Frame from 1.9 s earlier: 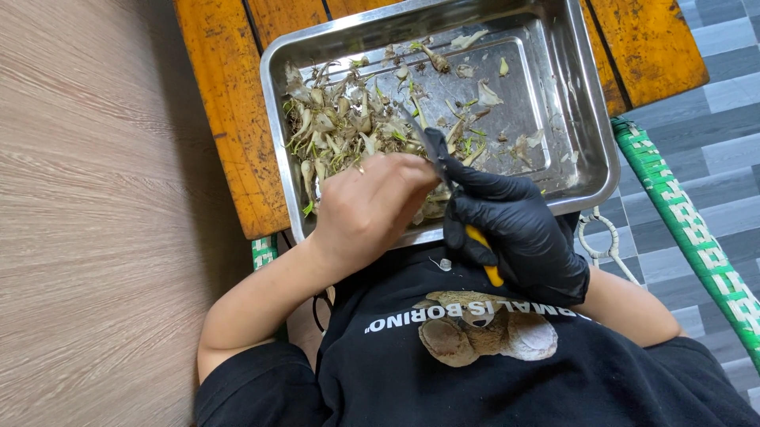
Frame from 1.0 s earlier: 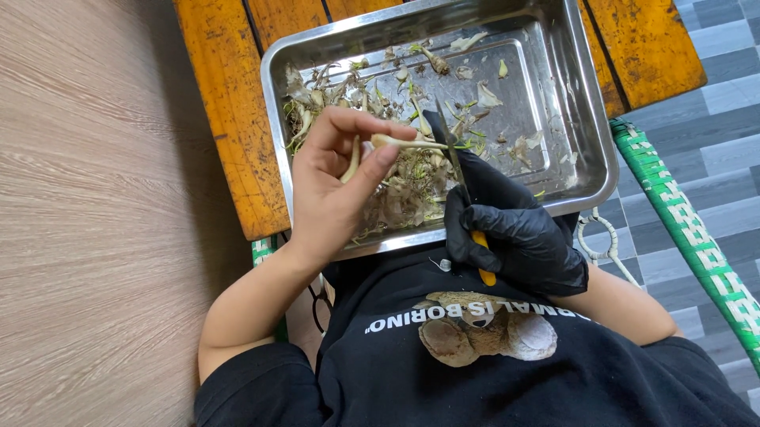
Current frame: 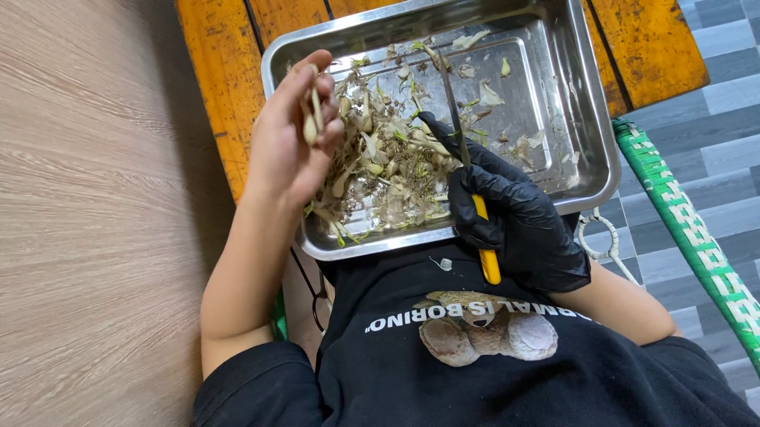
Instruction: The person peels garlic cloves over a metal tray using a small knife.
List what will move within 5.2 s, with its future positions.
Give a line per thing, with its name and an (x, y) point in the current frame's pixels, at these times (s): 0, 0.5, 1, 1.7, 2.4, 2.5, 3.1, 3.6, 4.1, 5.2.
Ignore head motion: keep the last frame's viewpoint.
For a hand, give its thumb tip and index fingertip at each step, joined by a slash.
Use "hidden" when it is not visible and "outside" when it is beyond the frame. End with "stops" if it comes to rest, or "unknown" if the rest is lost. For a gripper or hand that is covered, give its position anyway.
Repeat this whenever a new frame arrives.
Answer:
small knife with yellow handle: (468, 170) (480, 162) (483, 167) (474, 180) (439, 206) (445, 196) (440, 199) (446, 192) (474, 173) (469, 174)
long pale garlic clove: (435, 146) (435, 146) (421, 123) (436, 130) (386, 153) (383, 156) hidden hidden hidden hidden
left hand: (312, 71)/(330, 63) (420, 160)/(429, 137) (402, 139)/(404, 144) (405, 136)/(409, 145) (396, 123)/(402, 91) (397, 124)/(397, 74) (426, 189)/(436, 115) (435, 198)/(423, 205) (349, 148)/(331, 153) (361, 158)/(341, 168)
right hand: (464, 176)/(432, 124) (480, 167)/(444, 117) (480, 162)/(448, 108) (469, 181)/(461, 109) (432, 225)/(421, 148) (441, 210)/(433, 134) (441, 214)/(426, 161) (446, 206)/(441, 158) (467, 171)/(443, 115) (464, 178)/(431, 128)

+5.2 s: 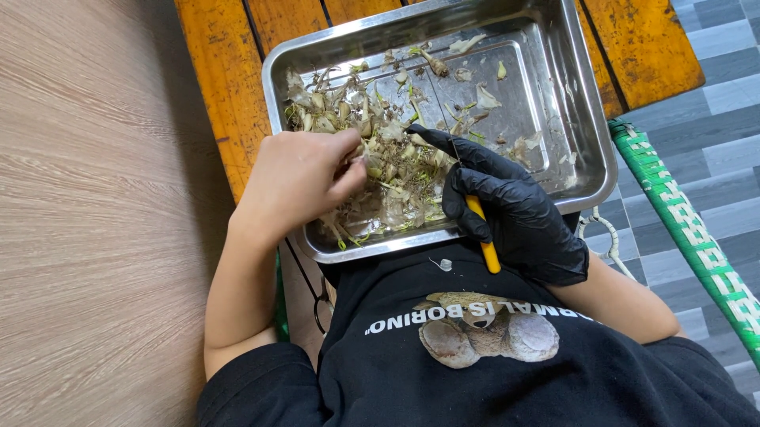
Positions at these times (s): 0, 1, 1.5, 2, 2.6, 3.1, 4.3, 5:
small knife with yellow handle: (463, 173) (448, 180) (446, 198) (431, 208) (435, 207) (431, 209) (432, 215) (442, 200)
bunch of peeled garlic cloves: hidden hidden hidden hidden (376, 189) (374, 189) (366, 197) (396, 226)
left hand: (358, 159)/(339, 170) (387, 166)/(371, 183) (398, 173)/(374, 189) (407, 194)/(410, 195) (401, 200)/(394, 201) (400, 198)/(403, 199) (396, 209)/(394, 207) (413, 240)/(404, 240)
right hand: (458, 177)/(426, 129) (453, 200)/(421, 144) (447, 217)/(415, 152) (432, 230)/(405, 162) (440, 224)/(421, 173) (436, 227)/(407, 166) (443, 227)/(414, 186) (441, 206)/(416, 164)

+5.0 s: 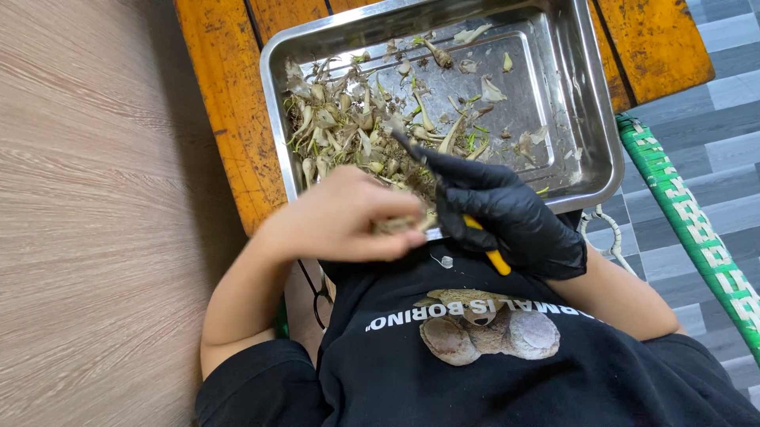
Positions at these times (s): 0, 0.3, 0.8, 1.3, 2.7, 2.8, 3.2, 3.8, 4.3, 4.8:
bunch of peeled garlic cloves: (398, 223) (335, 156) (267, 96) (270, 100) (357, 109) (357, 110) (358, 115) (380, 151) (385, 173) (384, 176)
left hand: (416, 237)/(407, 237) (355, 131)/(352, 161) (254, 59)/(258, 69) (255, 67)/(258, 76) (377, 115)/(360, 111) (379, 119)/(358, 114) (377, 129)/(373, 123) (388, 123)/(393, 135) (407, 172)/(391, 173) (404, 172)/(385, 174)
right hand: (444, 202)/(419, 159) (444, 196)/(407, 143) (451, 203)/(418, 154) (448, 204)/(411, 156) (445, 200)/(407, 159) (444, 199)/(409, 160) (441, 198)/(415, 167) (450, 197)/(423, 136) (441, 210)/(416, 147) (437, 213)/(411, 148)

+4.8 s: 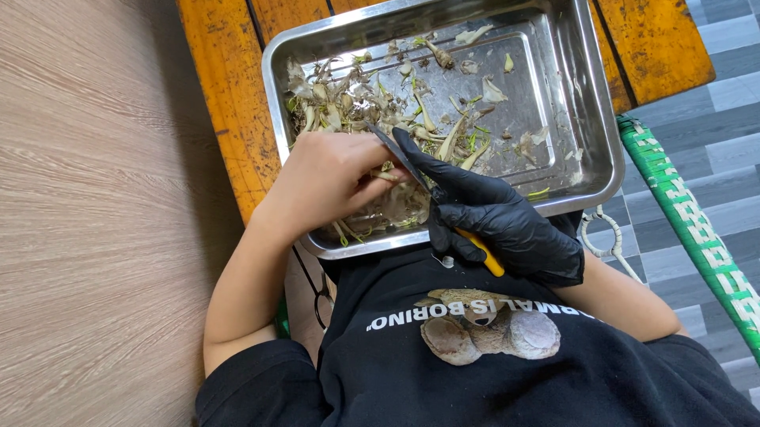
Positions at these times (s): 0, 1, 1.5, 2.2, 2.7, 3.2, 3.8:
bunch of peeled garlic cloves: (385, 176) (390, 183) (394, 183) (396, 180) stops
left hand: (405, 172)/(386, 173) (408, 193)/(402, 181) (402, 196)/(407, 178) (402, 190)/(408, 169) (400, 191)/(408, 169) (406, 195)/(411, 170) (420, 192)/(410, 175)
right hand: (438, 212)/(412, 148) (443, 211)/(422, 162) (442, 203)/(424, 159) (449, 187)/(433, 150) (443, 200)/(425, 159) (445, 199)/(424, 160) (446, 204)/(422, 143)

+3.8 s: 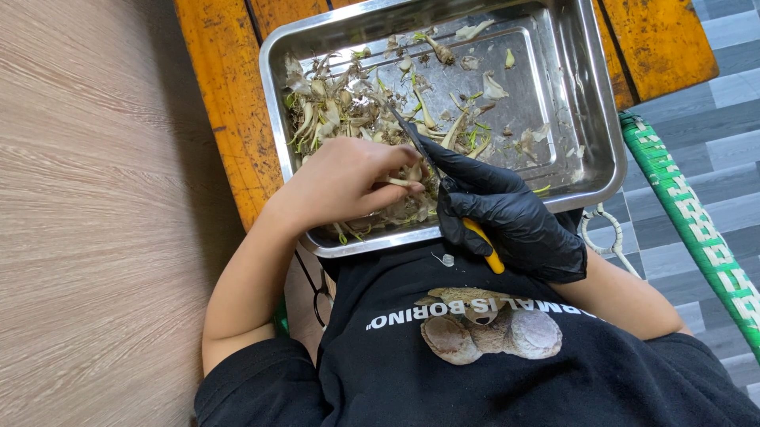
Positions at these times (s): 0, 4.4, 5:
bunch of peeled garlic cloves: (400, 183) (379, 163) (388, 181)
left hand: (420, 190)/(410, 173) (398, 165)/(379, 178) (390, 182)/(379, 190)

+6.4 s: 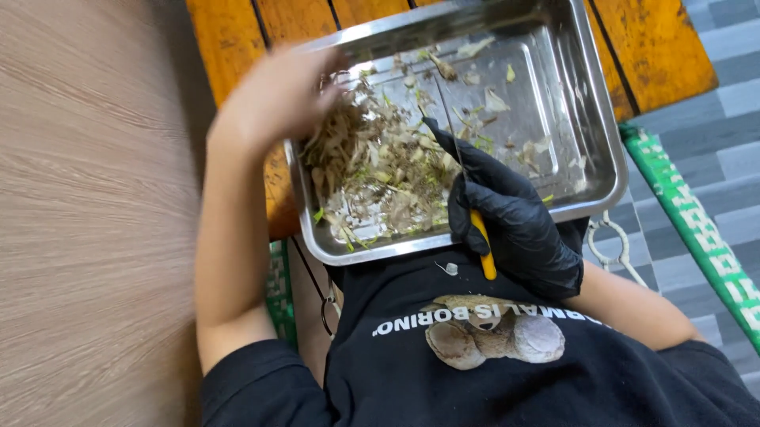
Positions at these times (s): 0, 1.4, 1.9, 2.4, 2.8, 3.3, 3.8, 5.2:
small knife with yellow handle: (464, 177) (456, 188) (453, 190) (449, 195) (453, 190) (461, 186) (459, 187) (457, 196)
garlic clove with papery skin: hidden hidden (399, 126) (416, 145) (420, 154) (408, 136) (406, 131) (424, 163)
left hand: (340, 83)/(334, 78) (338, 119)/(338, 95) (396, 135)/(380, 134) (414, 157)/(389, 172) (409, 159)/(396, 177) (398, 146)/(398, 143) (398, 137)/(405, 117) (438, 177)/(435, 155)
right hand: (461, 187)/(447, 142) (461, 206)/(446, 155) (455, 207)/(447, 166) (447, 215)/(440, 161) (451, 212)/(448, 161) (455, 208)/(450, 150) (459, 205)/(450, 136) (452, 205)/(443, 160)

